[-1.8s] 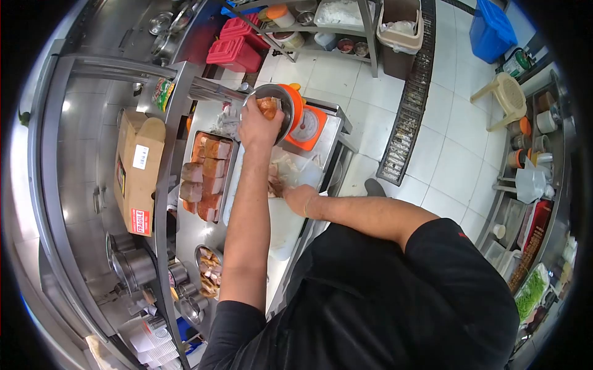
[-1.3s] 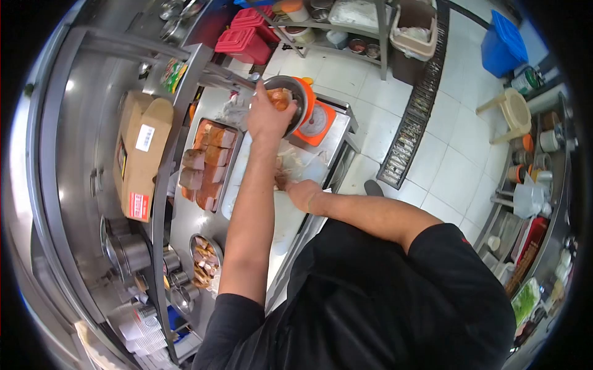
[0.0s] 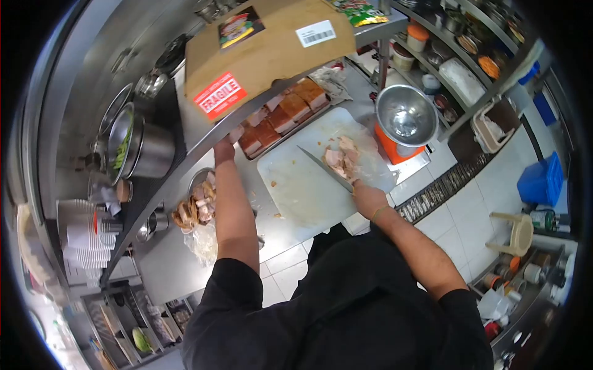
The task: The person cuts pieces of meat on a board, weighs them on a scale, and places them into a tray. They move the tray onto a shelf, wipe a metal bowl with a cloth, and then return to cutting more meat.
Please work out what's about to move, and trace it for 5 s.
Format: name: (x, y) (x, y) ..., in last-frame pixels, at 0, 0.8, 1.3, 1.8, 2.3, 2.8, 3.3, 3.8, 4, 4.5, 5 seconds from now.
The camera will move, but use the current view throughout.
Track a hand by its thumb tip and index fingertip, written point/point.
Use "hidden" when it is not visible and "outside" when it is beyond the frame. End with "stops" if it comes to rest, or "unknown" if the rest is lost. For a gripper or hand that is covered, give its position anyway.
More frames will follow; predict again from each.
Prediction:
knife with orange and white handle: (330, 170) (331, 172) (330, 173) (308, 179) (306, 176) (319, 187) stops
metal tray of pork belly blocks: (281, 117) (281, 117) (281, 117) (281, 117) (281, 117) (281, 117) (281, 117) (278, 132) (277, 134) (277, 137) (283, 135)
browned piece of pork: hidden hidden hidden (316, 181) (326, 179) (331, 171) stops
left hand: (218, 118)/(221, 114) (229, 109)/(235, 104) (230, 101)/(234, 97) (228, 139)/(220, 141) (325, 188)/(322, 177) (301, 174)/(292, 164) (231, 158)/(231, 157) (234, 144)/(237, 143) (231, 143)/(235, 142) (227, 141)/(230, 139) (232, 141)/(235, 138)
right hand: (357, 196)/(360, 189) (357, 195)/(360, 189) (356, 196)/(358, 190) (340, 200)/(343, 189) (341, 206)/(347, 194) (335, 201)/(344, 189) (317, 79)/(318, 77) (318, 78)/(319, 75) (320, 81)/(321, 79) (320, 85)/(321, 83) (319, 85)/(322, 84)

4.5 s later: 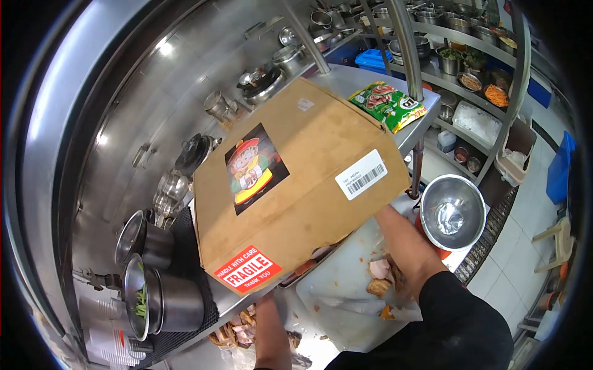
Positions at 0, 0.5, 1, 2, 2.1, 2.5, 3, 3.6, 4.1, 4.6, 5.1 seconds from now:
metal tray of pork belly blocks: (313, 259) (320, 255) (315, 256) outside outside hidden hidden hidden hidden hidden hidden
left hand: (259, 264)/(262, 260) (265, 263)/(267, 259) (255, 277)/(259, 272) outside outside outside unknown
right hand: (349, 189)/(349, 186) (348, 190)/(350, 187) (352, 203)/(351, 202) unknown

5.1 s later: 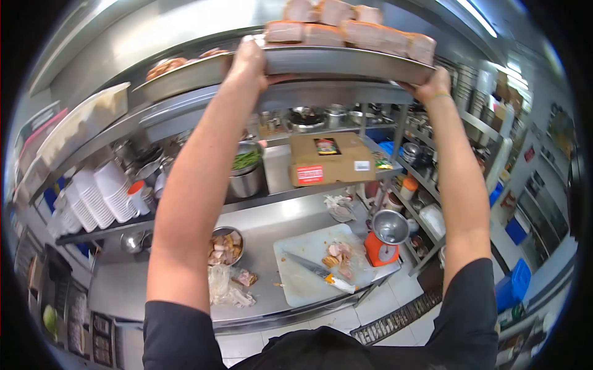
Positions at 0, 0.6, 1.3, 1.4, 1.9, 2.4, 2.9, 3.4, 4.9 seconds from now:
metal tray of pork belly blocks: (348, 53) (356, 47) (343, 51) (349, 51) (335, 52) (329, 52) (333, 52) hidden hidden
deep metal pan of roast meat: (187, 78) (187, 78) (187, 78) (187, 78) (187, 78) (193, 77) (175, 84) hidden hidden
left hand: (259, 39)/(274, 41) (264, 24)/(263, 41) (283, 27)/(271, 63) (284, 29)/(270, 64) (269, 42)/(246, 57) (224, 58)/(215, 57) (229, 55)/(220, 55) (187, 199)/(164, 185) (205, 280)/(180, 271)
right hand: (430, 63)/(410, 56) (435, 57)/(419, 62) (417, 54)/(413, 63) (419, 54)/(414, 63) (405, 50)/(403, 61) (396, 48)/(407, 58) (390, 46)/(406, 54) (414, 134)/(418, 119) (260, 299)/(264, 292)

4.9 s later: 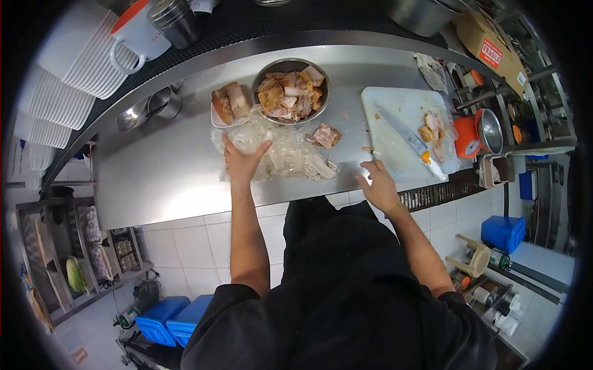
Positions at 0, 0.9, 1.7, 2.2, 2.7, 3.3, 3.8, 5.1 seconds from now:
crumpled clear plastic wrap: (267, 150) (256, 155) (271, 150) (270, 153) (267, 168) (215, 171) (279, 178) (443, 145)
pink chunk of pork: (325, 136) (337, 137) (313, 100) (313, 100) (313, 100) (313, 100) (313, 100) hidden
small brown meat scrap: (309, 140) (309, 140) (316, 144) (332, 137) (332, 137) (334, 136) (385, 150) (487, 223)
left hand: (270, 145)/(222, 136) (235, 160)/(231, 153) (263, 150)/(235, 121) (267, 155)/(240, 128) (269, 164)/(266, 152) (199, 172)/(194, 160) (270, 174)/(257, 154) (452, 139)/(447, 129)
right hand: (360, 178)/(364, 167) (331, 140)/(342, 138) (312, 144)/(318, 142) (284, 145)/(283, 134) (268, 158)/(258, 144) (338, 147)/(334, 137) (380, 156)/(382, 142) (486, 218)/(486, 217)

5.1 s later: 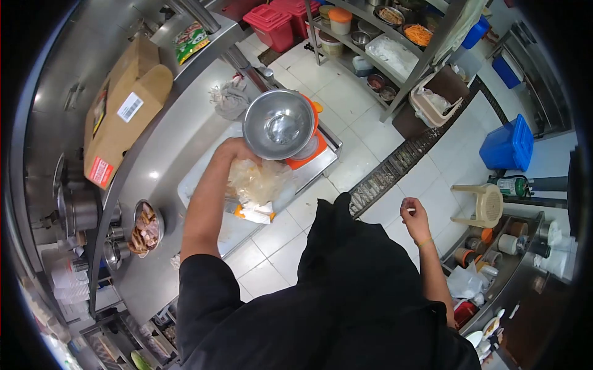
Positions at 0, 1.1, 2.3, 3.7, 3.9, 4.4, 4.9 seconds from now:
crumpled clear plastic wrap: (256, 180) (385, 192) (414, 114) hidden hidden (435, 100) (435, 100)
small brown meat scrap: (410, 210) (474, 162) (474, 115) hidden hidden hidden hidden
left hand: (258, 168)/(260, 154) (388, 185)/(383, 175) (421, 115)/(417, 115) (393, 255)/(381, 261) (367, 275)/(360, 278) (344, 304)/(347, 304) (288, 316)/(287, 325)
right hand: (402, 207)/(403, 203) (471, 161)/(469, 157) (473, 115)/(473, 114) (460, 174)/(463, 180) (423, 172)/(423, 173) (299, 235)/(291, 223) (228, 253)/(216, 242)

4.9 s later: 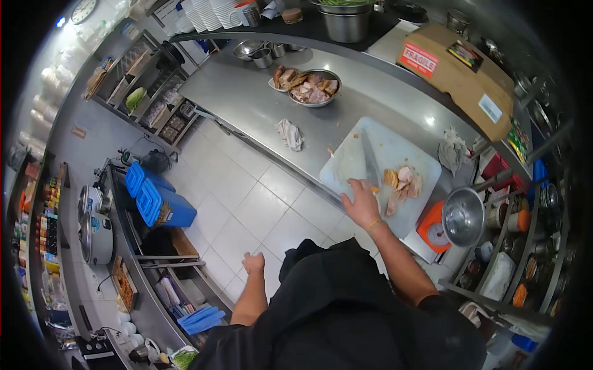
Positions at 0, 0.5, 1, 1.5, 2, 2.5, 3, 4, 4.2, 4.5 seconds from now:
white wiping cloth: (290, 134) (290, 134) (290, 134) (290, 134) (294, 140) (320, 154) (311, 141) (365, 272) (415, 281) (495, 313)
small clear plastic scrap: hidden hidden (291, 102) (296, 114) (328, 163) (376, 253) (405, 313) hidden hidden hidden
left hand: (260, 254)/(246, 254) (276, 125)/(273, 121) (292, 102)/(292, 101) (288, 121)/(291, 118) (295, 138)/(297, 125) (337, 141)/(333, 129) (326, 147)/(317, 135) (386, 278)/(380, 278) (431, 273)/(431, 275) (508, 311)/(504, 312)
right hand: (344, 197)/(351, 183) (312, 139)/(319, 132) (284, 132)/(293, 129) (286, 118)/(294, 121) (326, 170)/(326, 170) (380, 269)/(378, 265) (408, 321)/(408, 318) (476, 334)/(477, 338) (477, 328)/(475, 326) (498, 316)/(499, 308)

